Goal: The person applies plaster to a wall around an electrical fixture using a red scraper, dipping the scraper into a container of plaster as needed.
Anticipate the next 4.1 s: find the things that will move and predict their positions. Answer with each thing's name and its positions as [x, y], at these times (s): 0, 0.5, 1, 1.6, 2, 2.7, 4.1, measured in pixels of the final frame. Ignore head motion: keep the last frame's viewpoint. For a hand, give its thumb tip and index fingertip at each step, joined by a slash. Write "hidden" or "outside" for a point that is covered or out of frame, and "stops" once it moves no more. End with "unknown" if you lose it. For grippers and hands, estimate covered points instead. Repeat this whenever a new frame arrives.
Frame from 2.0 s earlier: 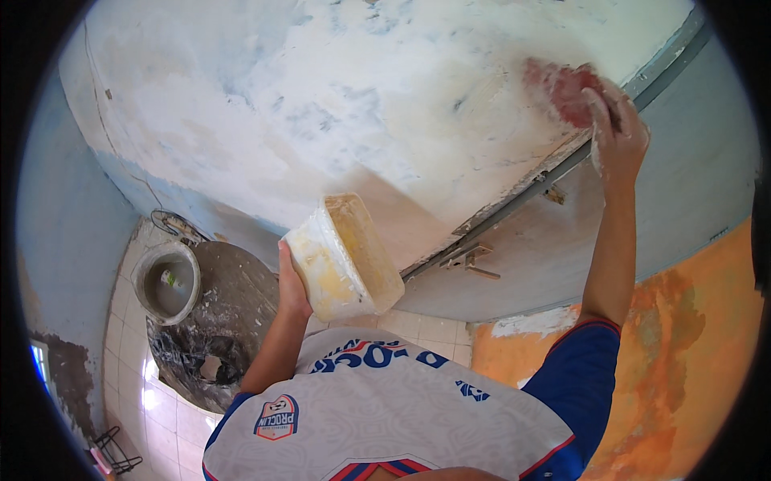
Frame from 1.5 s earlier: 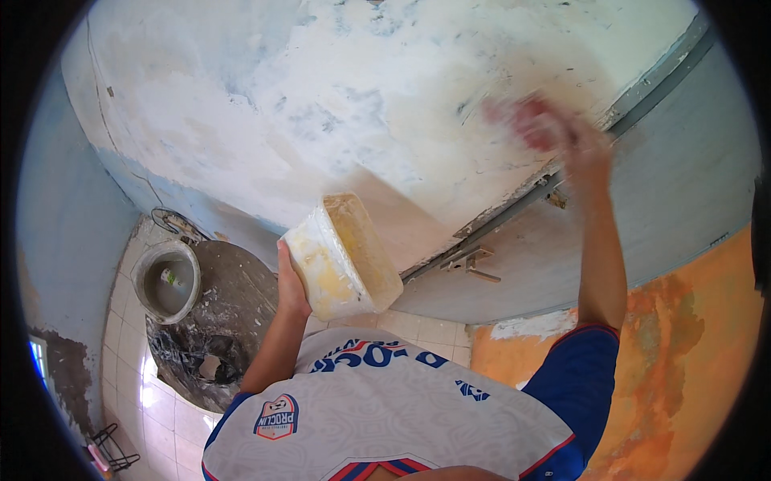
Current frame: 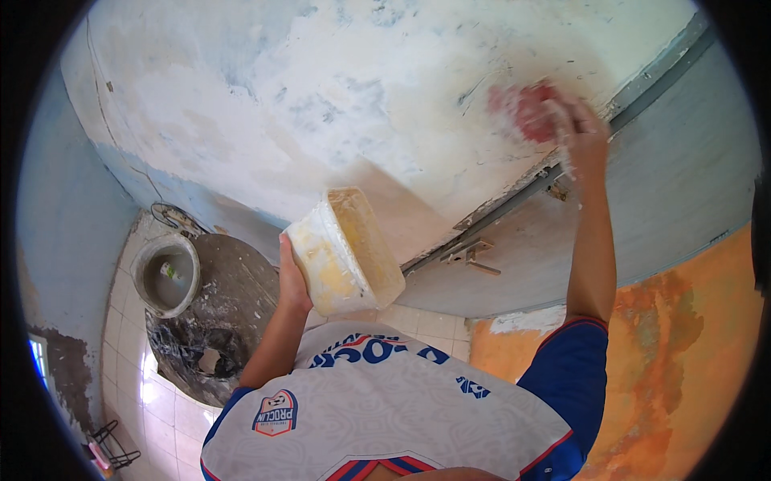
red plaster scraper: [526, 111] [514, 120] [544, 98] [515, 104] [534, 91] [479, 122] [553, 105]
right hand: [556, 102]/[555, 90] [541, 110]/[542, 94] [561, 93]/[563, 82] [538, 100]/[539, 84] [545, 92]/[548, 76] [508, 114]/[507, 98] [571, 109]/[579, 100]

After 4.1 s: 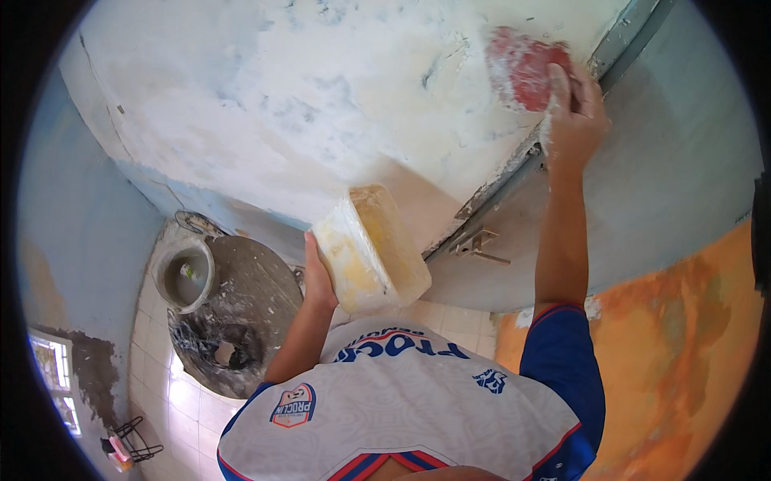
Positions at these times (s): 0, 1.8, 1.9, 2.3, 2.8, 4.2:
red plaster scraper: [525, 71] [517, 74] [507, 79] [526, 78] [501, 78] [512, 73]
right hand: [546, 73]/[554, 62] [539, 65]/[545, 60] [533, 68]/[540, 61] [543, 71]/[551, 66] [528, 72]/[536, 64] [542, 69]/[551, 64]

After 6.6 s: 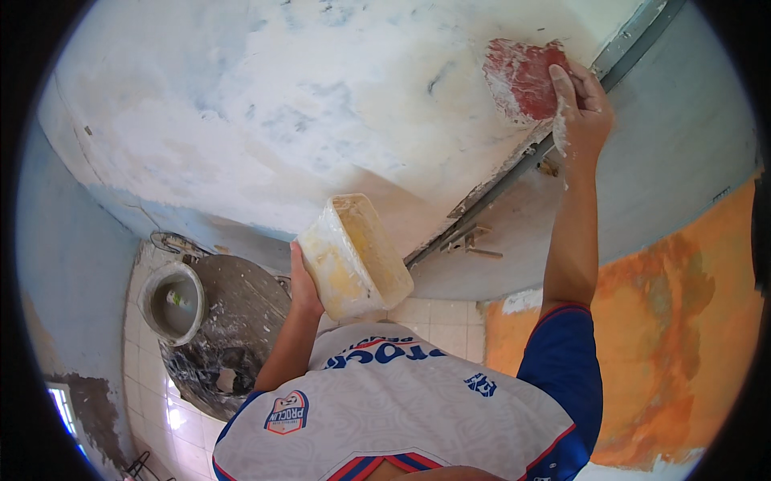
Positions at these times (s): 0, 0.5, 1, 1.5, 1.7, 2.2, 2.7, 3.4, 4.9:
red plaster scraper: [524, 79] [541, 83] [533, 73] [513, 85] [545, 78] [494, 107] [536, 72] [472, 233] [458, 344]
rectangular plastic plaster tub: hidden hidden [352, 259] [352, 258] [353, 257] [357, 257] [354, 258] [350, 260] [406, 432]
right hand: [558, 70]/[564, 61] [569, 70]/[573, 62] [557, 68]/[565, 62] [553, 80]/[563, 71] [562, 83]/[570, 77] [522, 107]/[532, 96] [556, 78]/[563, 72] [495, 228]/[482, 214] [474, 341]/[471, 334]

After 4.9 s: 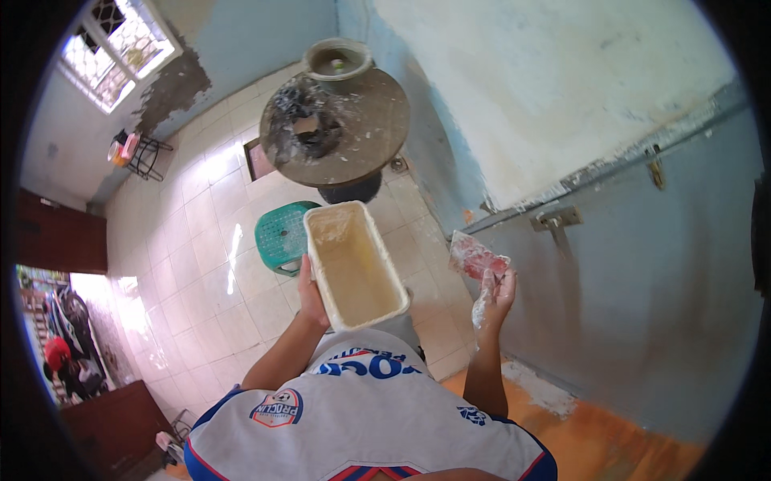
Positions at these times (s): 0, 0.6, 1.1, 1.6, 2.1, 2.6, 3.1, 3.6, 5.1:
red plaster scraper: [476, 259] [313, 272] [279, 207] [177, 158] [168, 119] [176, 48] [187, 16] outside outside
rectangular plastic plaster tub: [354, 266] [233, 268] [204, 225] [146, 179] [135, 141] [153, 73] [186, 34] outside outside
left hand: [303, 255]/[339, 247] [197, 265]/[226, 255] [177, 223]/[199, 212] [129, 183]/[146, 172] [118, 145]/[133, 134] [137, 77]/[152, 68] [175, 31]/[188, 29] outside outside
right hand: [488, 271]/[492, 266] [325, 283]/[334, 273] [286, 217]/[294, 213] [180, 165]/[185, 158] [170, 123]/[175, 117] [176, 53]/[178, 49] [183, 23]/[182, 20] outside outside

